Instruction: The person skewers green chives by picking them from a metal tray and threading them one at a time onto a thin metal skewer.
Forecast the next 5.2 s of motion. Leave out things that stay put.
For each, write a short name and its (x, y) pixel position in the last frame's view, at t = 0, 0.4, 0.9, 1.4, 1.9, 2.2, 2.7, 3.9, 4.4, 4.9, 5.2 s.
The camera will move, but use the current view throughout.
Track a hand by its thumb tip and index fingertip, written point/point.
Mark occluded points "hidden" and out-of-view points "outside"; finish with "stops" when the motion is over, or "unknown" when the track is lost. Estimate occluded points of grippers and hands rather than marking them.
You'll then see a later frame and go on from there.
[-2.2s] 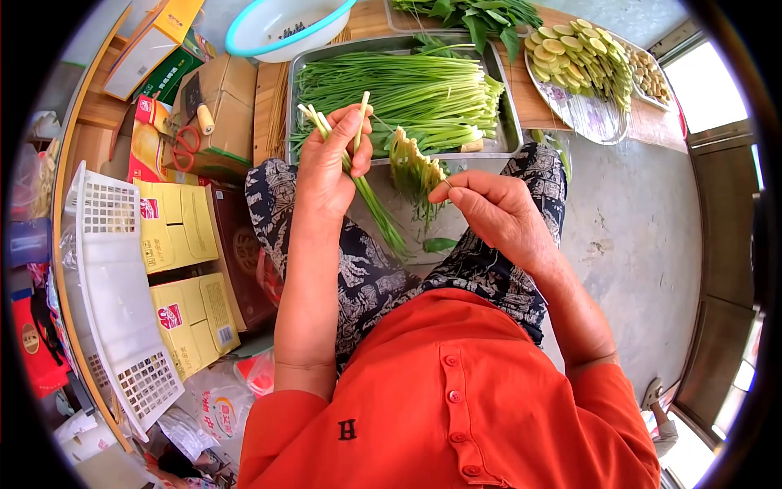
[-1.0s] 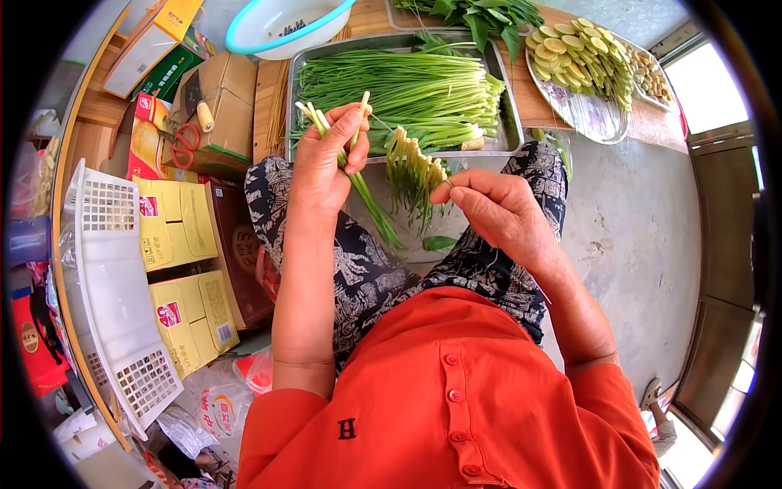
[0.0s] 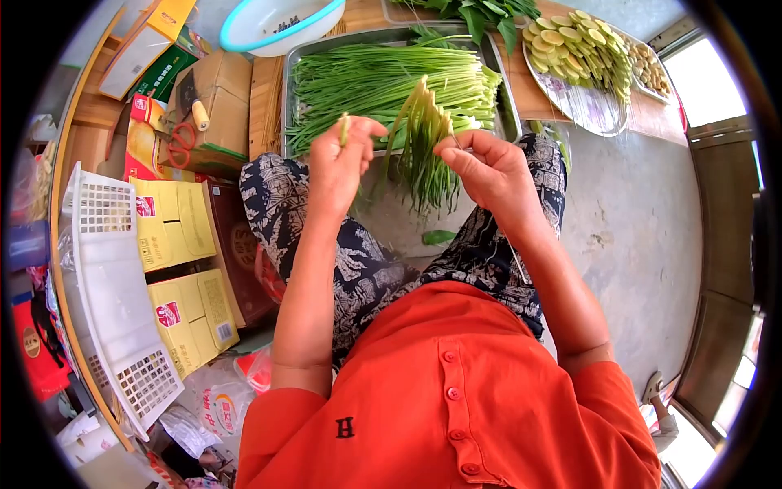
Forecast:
metal skewer with chives: (433, 127) (403, 111) (422, 102) (417, 155) (414, 156) (411, 156) (409, 160) (420, 92) (430, 86) (426, 135) (420, 156)
small bunch of green chives: (346, 137) (391, 175) (378, 173) (346, 156) (342, 156) (342, 156) (342, 157) (402, 146) (403, 171) (353, 150) (348, 150)
left hand: (367, 118)/(382, 130) (431, 152)/(429, 174) (397, 131)/(411, 131) (347, 106)/(363, 104) (346, 106)/(362, 104) (346, 107)/(362, 104) (347, 106)/(361, 104) (429, 143)/(427, 161) (414, 134)/(435, 145) (358, 105)/(367, 99) (349, 100)/(361, 98)
right hand: (446, 154)/(436, 155) (417, 145)/(411, 142) (439, 131)/(430, 137) (454, 189)/(436, 197) unknown

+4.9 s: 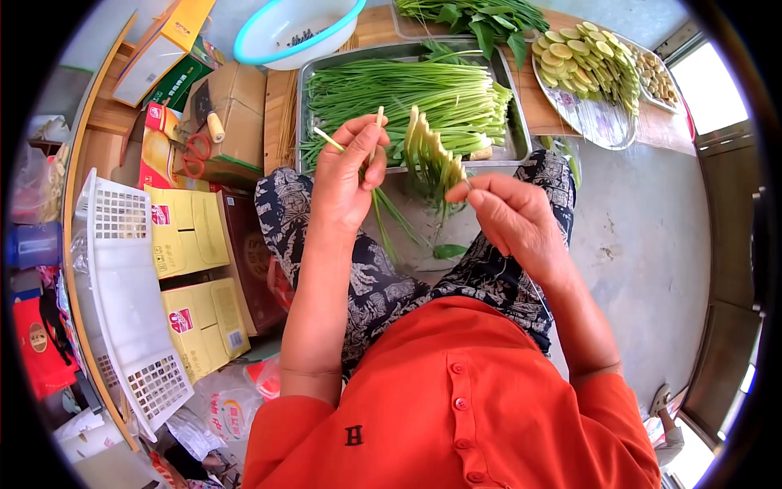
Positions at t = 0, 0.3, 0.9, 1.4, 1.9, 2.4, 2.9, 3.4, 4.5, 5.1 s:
metal skewer with chives: (437, 159) (431, 179) (422, 179) (425, 183) (431, 145) (451, 123) (437, 175) (421, 176) stops
small bunch of green chives: (367, 171) (363, 171) (359, 173) (360, 175) (391, 158) (439, 157) (367, 158) (365, 162) (363, 163) (355, 168)
left hand: (371, 127)/(380, 120) (363, 122)/(375, 119) (363, 125)/(375, 122) (365, 132)/(378, 128) (383, 144)/(388, 134) (439, 160)/(434, 150) (364, 116)/(368, 113) (359, 120)/(369, 116) (359, 124)/(367, 119) (358, 127)/(367, 121)
right hand: (474, 193)/(455, 202) (466, 213)/(450, 219) (458, 212)/(442, 218) (465, 211)/(445, 219) (441, 179)/(436, 175) (461, 154)/(460, 158) (469, 214)/(457, 218) (456, 217)/(442, 219) stops

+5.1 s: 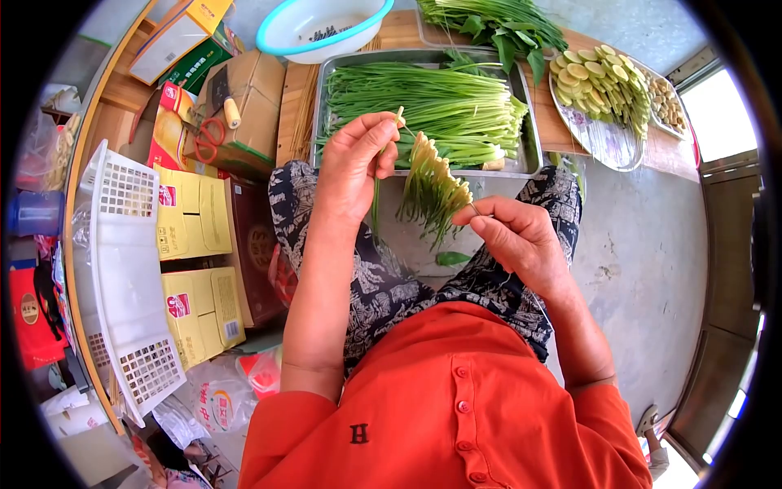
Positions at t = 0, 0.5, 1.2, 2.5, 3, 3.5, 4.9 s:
metal skewer with chives: (442, 182) (443, 186) (467, 167) (520, 135) (501, 102) (496, 106) (582, 214)
small bunch of green chives: (380, 165) (366, 178) hidden hidden hidden hidden hidden
left hand: (388, 125)/(396, 121) (386, 133)/(392, 124) (433, 140)/(442, 123) (485, 107)/(491, 101) (499, 104)/(501, 90) (497, 102)/(494, 90) (486, 103)/(485, 99)
right hand: (476, 221)/(461, 225) (481, 224)/(466, 228) (516, 192)/(494, 211) (583, 159)/(563, 190) (571, 124)/(547, 154) (566, 128)/(543, 152) (609, 249)/(598, 261)

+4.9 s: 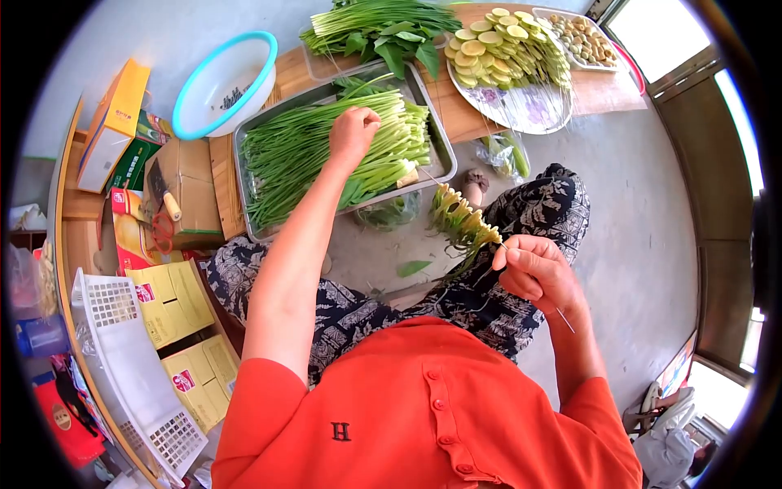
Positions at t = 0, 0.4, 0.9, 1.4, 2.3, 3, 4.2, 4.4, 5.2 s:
metal skewer with chives: (469, 222) (471, 224) hidden hidden (322, 203) (309, 213) (347, 191) (354, 196) (300, 218)
small bunch of green chives: hidden hidden (363, 118) (362, 116) (257, 189) (244, 200) (251, 203) (252, 200) (248, 209)
left hand: (377, 125)/(376, 121) (374, 130)/(373, 122) (368, 124)/(367, 118) (370, 118)/(366, 116) (244, 144)/(257, 133) (232, 161)/(242, 147) (225, 156)/(257, 161) (229, 153)/(257, 164) (236, 172)/(247, 167)

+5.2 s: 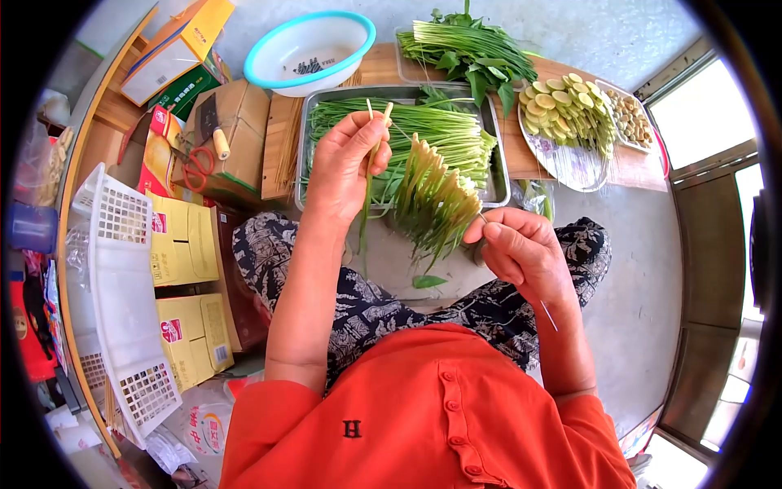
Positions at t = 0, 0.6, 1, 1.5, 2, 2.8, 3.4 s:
small bunch of green chives: (371, 161) (377, 161) (378, 161) (379, 161) (387, 166) (375, 156) (378, 139)

